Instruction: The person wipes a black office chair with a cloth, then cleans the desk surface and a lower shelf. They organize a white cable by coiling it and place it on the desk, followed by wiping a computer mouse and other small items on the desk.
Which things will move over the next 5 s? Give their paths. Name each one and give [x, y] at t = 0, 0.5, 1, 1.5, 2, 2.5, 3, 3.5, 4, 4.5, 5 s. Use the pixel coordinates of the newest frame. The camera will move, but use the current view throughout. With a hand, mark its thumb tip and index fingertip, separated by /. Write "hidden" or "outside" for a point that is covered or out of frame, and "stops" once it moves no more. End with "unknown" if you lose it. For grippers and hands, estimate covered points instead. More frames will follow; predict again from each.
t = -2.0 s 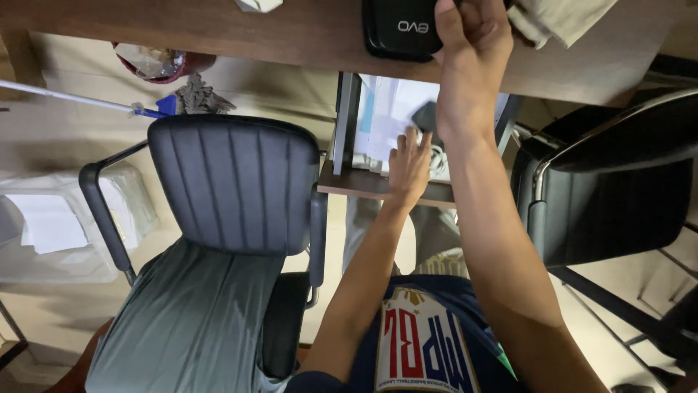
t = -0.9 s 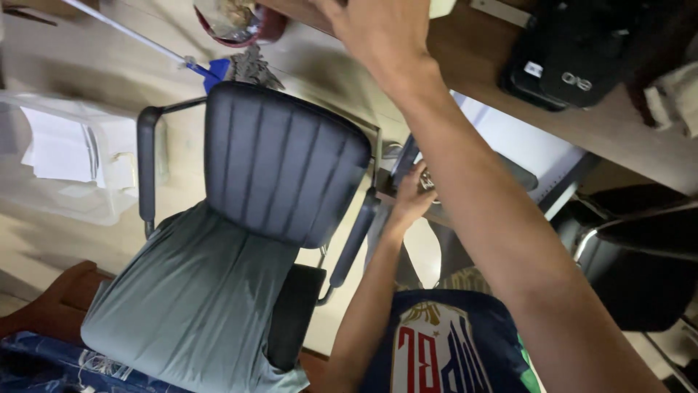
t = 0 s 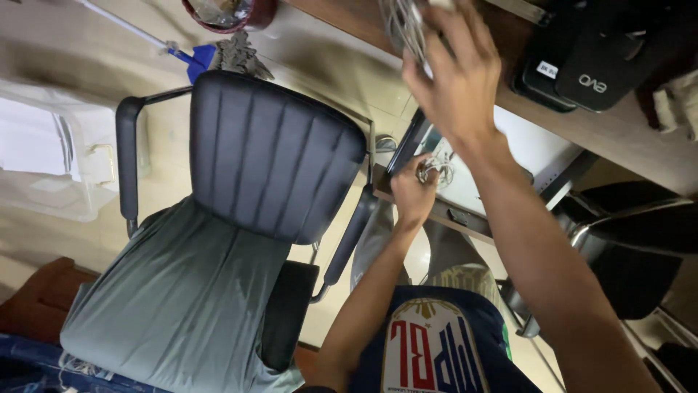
white wired mouse with coiled cord: [423, 27] [461, 210] [444, 138] [441, 156] stops
beige cleaning cloth: [678, 105] [678, 105] [678, 105] [678, 105] [535, 118] [444, 127] [410, 132] [420, 113] [417, 153] [565, 209] [544, 185]
small coiled white cable: [436, 168] [447, 167] [448, 140] [449, 118] stops
left hand: [433, 170]/[429, 154] [447, 168]/[442, 148] [430, 156]/[425, 151] [452, 163]/[431, 144] [494, 159]/[471, 119] [473, 189]/[476, 159] [481, 203]/[458, 160] [472, 209]/[463, 168] [461, 210]/[459, 178] [518, 222]/[518, 180] [526, 218]/[532, 198]
right hand: [413, 56]/[420, 34] [466, 198]/[468, 190] [446, 143]/[463, 122] [607, 187]/[602, 190] unknown

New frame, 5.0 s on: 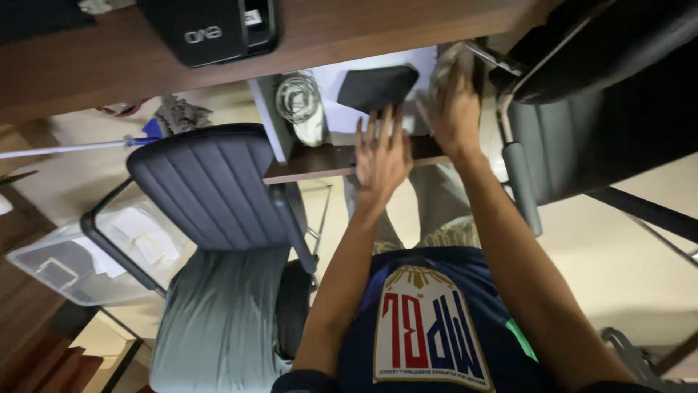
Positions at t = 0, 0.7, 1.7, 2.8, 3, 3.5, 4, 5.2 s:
white wired mouse with coiled cord: [306, 119] [306, 119] [306, 119] [303, 122] [300, 120] [267, 168] [262, 204] [257, 234]
beige cleaning cloth: [447, 74] [387, 163] [320, 175] [367, 136] [371, 138] [292, 159] [322, 182] [277, 240]
left hand: [406, 135]/[399, 112] [336, 153]/[320, 137] [273, 199]/[250, 176] [315, 135]/[297, 110] [312, 141]/[294, 111] [294, 180]/[262, 156] [242, 223]/[249, 189] [252, 248]/[282, 224]
right hand: [433, 94]/[457, 63] [382, 180]/[381, 166] [309, 190]/[309, 174] [372, 136]/[377, 127] [378, 135]/[383, 124] [288, 199]/[264, 180] [301, 208]/[297, 181] [231, 306]/[211, 262]

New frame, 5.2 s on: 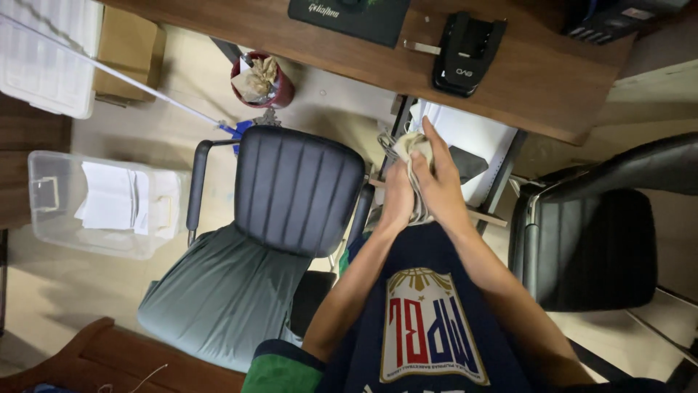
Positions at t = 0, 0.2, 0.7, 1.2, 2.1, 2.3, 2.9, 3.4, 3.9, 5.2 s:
white wired mouse with coiled cord: [399, 155] [394, 155] [397, 156] [396, 185] [392, 175] [394, 171] [387, 160] [382, 181] [377, 179] [376, 180]
beige cleaning cloth: [416, 162] [408, 162] [417, 162] [412, 174] [418, 175] [433, 172] [411, 179] [403, 180] [391, 174] [388, 178]
left hand: [404, 154]/[424, 153] [399, 149]/[422, 146] [390, 148]/[417, 157] [371, 153]/[404, 156] [374, 155]/[399, 145] [376, 159]/[390, 140] [360, 156]/[379, 131] [370, 159]/[391, 142] [366, 155]/[387, 137] [365, 156]/[389, 140]
right hand: [414, 155]/[424, 120] [411, 159]/[429, 120] [425, 148]/[424, 125] [416, 162]/[420, 144] [442, 160]/[414, 147] [461, 162]/[431, 144] [399, 188]/[395, 172] [395, 183]/[388, 168] [390, 185]/[383, 167] [386, 177]/[380, 161]

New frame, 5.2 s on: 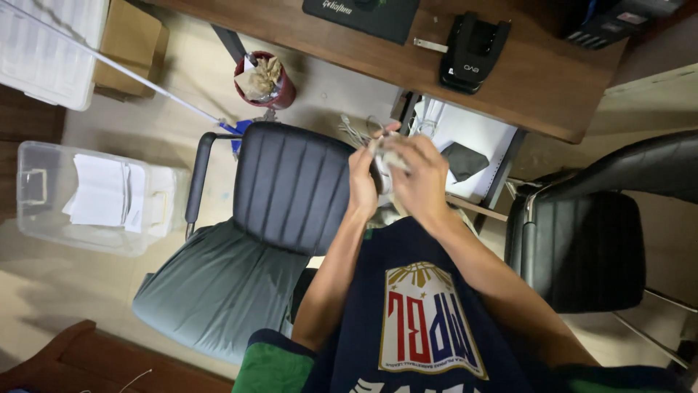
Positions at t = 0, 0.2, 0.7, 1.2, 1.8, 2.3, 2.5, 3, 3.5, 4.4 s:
white wired mouse with coiled cord: [382, 166] [381, 163] [387, 158] [386, 159] [395, 167] [403, 149] [389, 127] [407, 155] [410, 159] [414, 160]
beige cleaning cloth: [395, 162] [392, 152] [398, 150] [397, 159] [416, 165] [427, 157] [409, 146] [412, 188] [415, 194] [422, 191]
left hand: [372, 141]/[396, 127] [371, 139]/[395, 126] [367, 136]/[396, 132] [366, 138]/[396, 133] [380, 137]/[393, 140] [385, 125]/[398, 124] [368, 116]/[384, 115] [390, 136]/[403, 134] [390, 135]/[406, 136] [395, 139]/[411, 137]
right hand: [393, 161]/[388, 144] [394, 163]/[391, 144] [396, 155]/[393, 136] [398, 163]/[395, 144] [412, 156]/[413, 138] [424, 153]/[425, 131] [399, 193]/[409, 150] [430, 135]/[419, 115] [419, 152]/[419, 117] [428, 157]/[419, 120]

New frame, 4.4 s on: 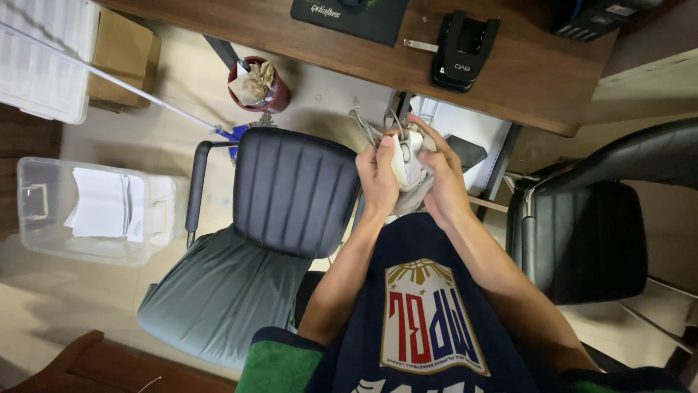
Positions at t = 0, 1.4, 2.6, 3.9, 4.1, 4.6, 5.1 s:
white wired mouse with coiled cord: [408, 159] [406, 155] [408, 153] [399, 156] [397, 157] [381, 143] [382, 142]
beige cleaning cloth: [417, 191] [425, 180] [417, 182] [413, 182] [414, 177] [412, 139] [408, 166]
left hand: [387, 139]/[404, 137] [383, 131]/[402, 128] [387, 134]/[403, 129] [374, 135]/[393, 133] [380, 137]/[395, 129] [356, 132]/[368, 111] [359, 134]/[361, 118]
right hand: [421, 157]/[411, 119] [447, 151]/[421, 114] [413, 161]/[411, 119] [408, 166]/[409, 126] [413, 144]/[407, 126] [404, 159]/[416, 126] [406, 165]/[405, 151]

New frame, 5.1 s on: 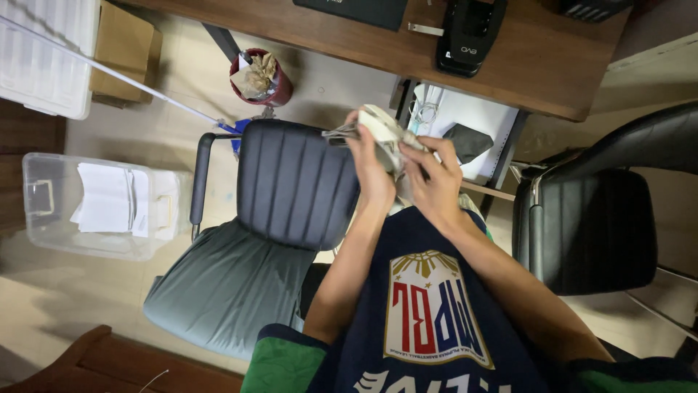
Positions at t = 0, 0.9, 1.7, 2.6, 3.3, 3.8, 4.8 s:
beige cleaning cloth: [408, 158] [411, 168] [418, 185] [410, 190] [416, 186] [416, 177] [417, 188]
left hand: [359, 127]/[360, 111] [354, 129]/[356, 114] [367, 123]/[364, 105] [366, 133]/[357, 109] [367, 149]/[357, 120] [364, 143]/[359, 113] [359, 129]/[370, 109]
right hand: [406, 157]/[405, 142] [410, 159]/[408, 148] [417, 154]/[418, 143] [414, 153]/[412, 144] [421, 150]/[418, 143] [417, 155]/[418, 148] [424, 154]/[427, 145]

